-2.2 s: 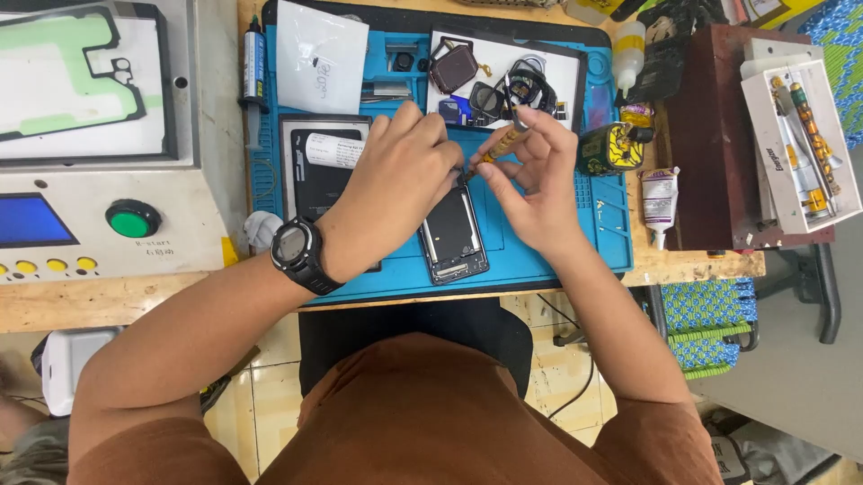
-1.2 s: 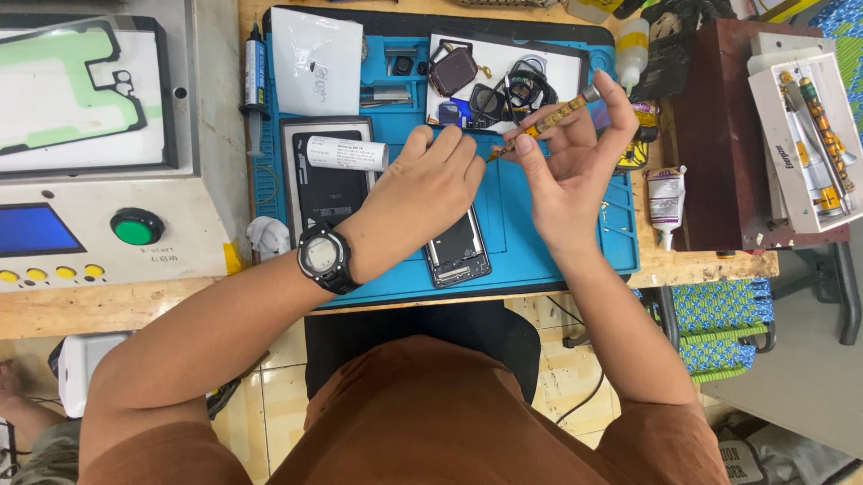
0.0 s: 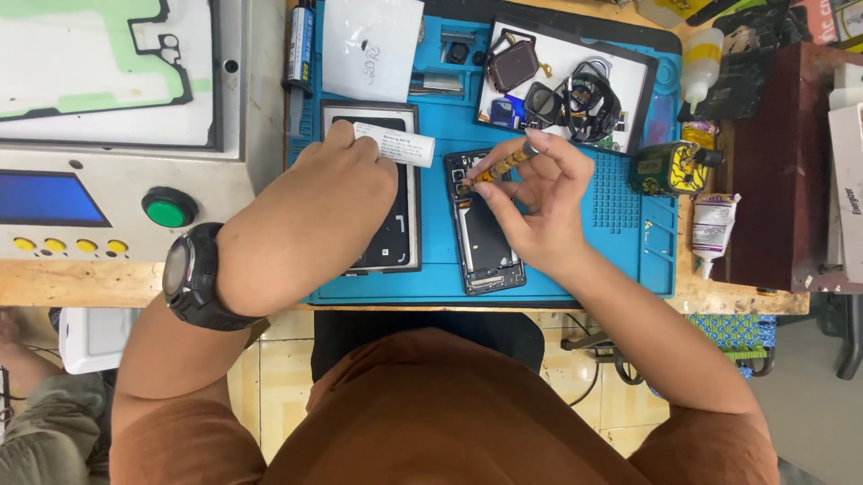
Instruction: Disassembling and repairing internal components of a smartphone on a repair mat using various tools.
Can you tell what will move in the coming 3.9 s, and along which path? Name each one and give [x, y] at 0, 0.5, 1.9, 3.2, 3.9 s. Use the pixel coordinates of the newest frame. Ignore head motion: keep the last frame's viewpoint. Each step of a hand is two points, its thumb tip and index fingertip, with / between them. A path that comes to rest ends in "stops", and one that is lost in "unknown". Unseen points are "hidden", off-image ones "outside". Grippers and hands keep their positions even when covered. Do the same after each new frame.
orange patterned precision screwdriver: [502, 166] [490, 185] [475, 186] [496, 187] [483, 181]
left hand: [344, 190]/[357, 215] [435, 172]/[427, 161] [507, 204]/[482, 193] [436, 209]/[511, 85] [433, 169]/[483, 120]
right hand: [483, 185]/[530, 142] [469, 202]/[506, 171] [508, 211]/[489, 179] [518, 185]/[507, 157] [459, 193]/[487, 159]

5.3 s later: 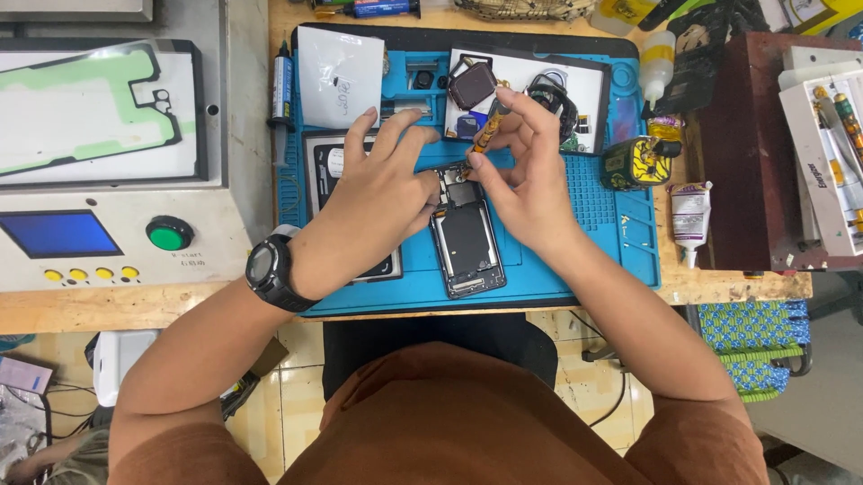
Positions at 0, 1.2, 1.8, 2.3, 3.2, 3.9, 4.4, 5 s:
orange patterned precision screwdriver: [488, 129] [479, 147] [474, 147] [475, 145] [484, 148] [514, 127] [509, 122] [500, 127]
left hand: [425, 204]/[417, 199] [410, 202]/[395, 202] [368, 219]/[355, 232] [480, 162]/[473, 78] [468, 164]/[459, 90] [459, 185]/[461, 158] [403, 231]/[400, 228] [366, 231]/[370, 223]
right hand: [472, 157]/[503, 95] [477, 158]/[491, 124] [476, 154]/[487, 118] [490, 158]/[487, 134] [477, 158]/[490, 123] [499, 144]/[551, 78] [494, 145]/[527, 87] [486, 151]/[512, 93]

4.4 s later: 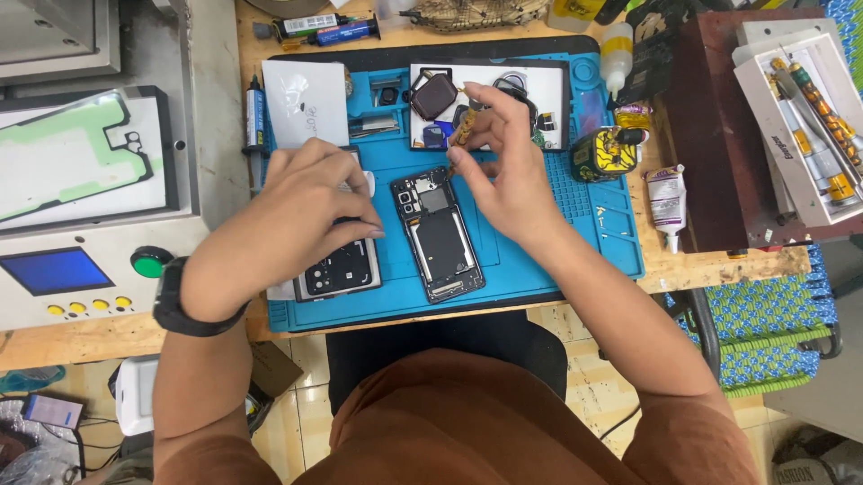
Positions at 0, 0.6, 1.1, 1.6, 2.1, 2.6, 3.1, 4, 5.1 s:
orange patterned precision screwdriver: [464, 127] [456, 132] [456, 141] [443, 150] [446, 152] [449, 152] [452, 136] [509, 110] [461, 132]
left hand: [376, 239]/[374, 237] [343, 242]/[349, 235] [403, 155]/[399, 87] [460, 162]/[454, 121] [425, 145]/[400, 64] [435, 144]/[430, 112] [427, 143]/[428, 91] [438, 157]/[442, 167] [320, 224]/[321, 250]
right hand: [454, 149]/[475, 92] [448, 156]/[462, 99] [452, 161]/[456, 119] [452, 164]/[442, 142] [464, 155]/[455, 123] [466, 152]/[459, 126] [449, 153]/[451, 113] [493, 122]/[544, 63] [449, 150]/[472, 105]

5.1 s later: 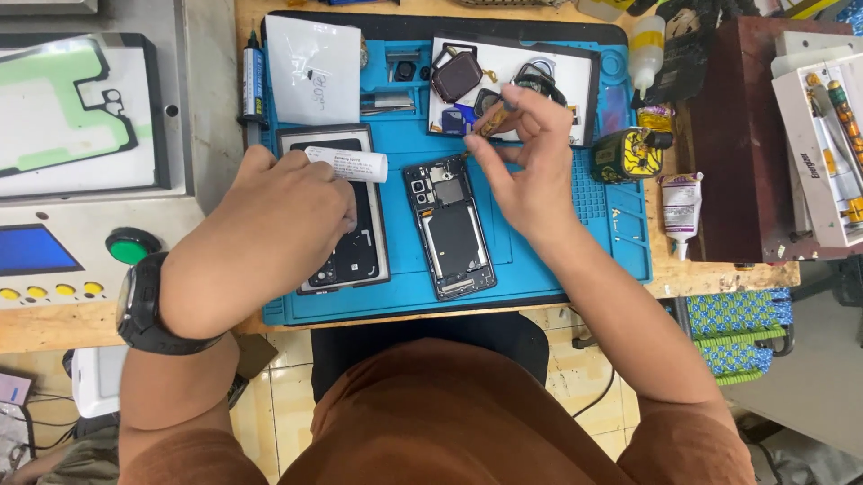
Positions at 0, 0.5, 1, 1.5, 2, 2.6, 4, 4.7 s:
orange patterned precision screwdriver: [491, 123] [476, 129] [482, 125] [488, 133] [485, 129] [508, 105] [552, 92] [537, 98]
left hand: [323, 211]/[322, 240] [365, 221]/[341, 223] [478, 157]/[475, 62] [466, 132]/[460, 64] [462, 129]/[460, 71] [439, 159]/[440, 143] [448, 132]/[448, 155] [448, 137]/[453, 157]
right hand: [473, 141]/[509, 95] [460, 151]/[492, 107] [484, 141]/[487, 110] [492, 140]/[499, 105] [491, 139]/[499, 104] [487, 125]/[542, 55] [524, 110]/[601, 49] [511, 116]/[581, 51]

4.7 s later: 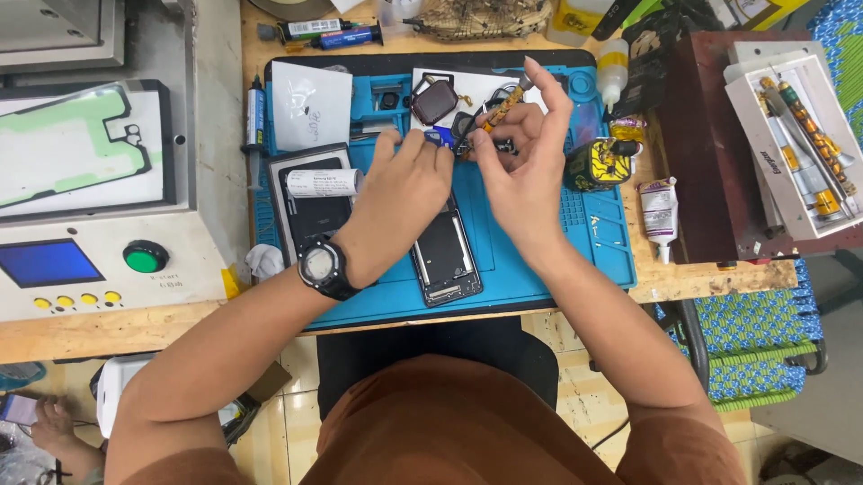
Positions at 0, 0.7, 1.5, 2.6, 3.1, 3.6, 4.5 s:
orange patterned precision screwdriver: [499, 113] [463, 130] [449, 137] [502, 111] [498, 111] [461, 128] [425, 149]
left hand: [428, 154]/[433, 172] [406, 176]/[416, 184] [411, 174]/[417, 188] [446, 158]/[435, 178] [448, 165]/[438, 183] [381, 202]/[373, 197] [362, 198]/[352, 196]
right hand: [479, 131]/[532, 70] [449, 149]/[480, 89] [449, 156]/[456, 110] [492, 119]/[538, 67] [486, 122]/[528, 68] [451, 147]/[477, 87] [430, 155]/[438, 115]

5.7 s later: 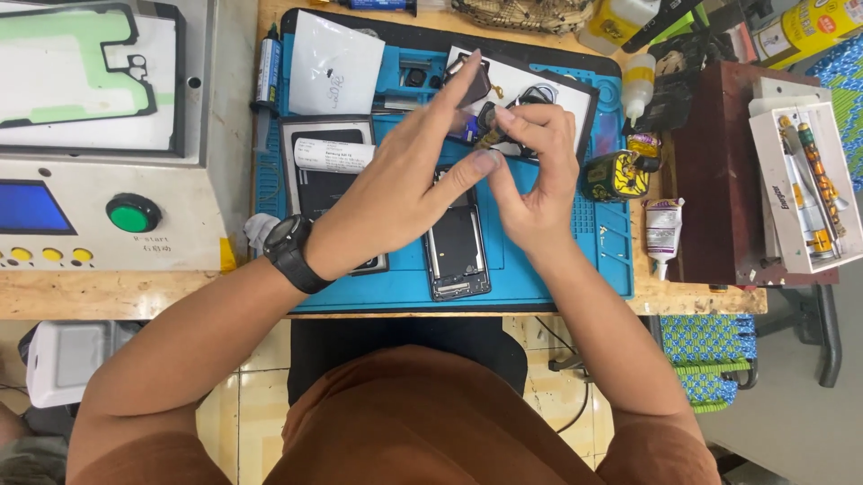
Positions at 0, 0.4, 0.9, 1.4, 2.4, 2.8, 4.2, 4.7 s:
orange patterned precision screwdriver: [491, 135] [482, 136] [516, 122] [519, 120] [518, 122] [476, 135] [458, 152] [458, 146]
left hand: [488, 152]/[475, 59] [483, 142]/[477, 63] [450, 169]/[445, 155] [443, 151]/[441, 165] [444, 142]/[447, 161] [302, 204]/[339, 221] [426, 151]/[427, 136] [470, 166]/[444, 156]
right hand: [494, 146]/[499, 119] [473, 153]/[488, 120] [487, 140]/[553, 80] [496, 136]/[554, 77] [489, 141]/[549, 80] [458, 160]/[501, 99] [449, 169]/[473, 135] [480, 169]/[468, 137]

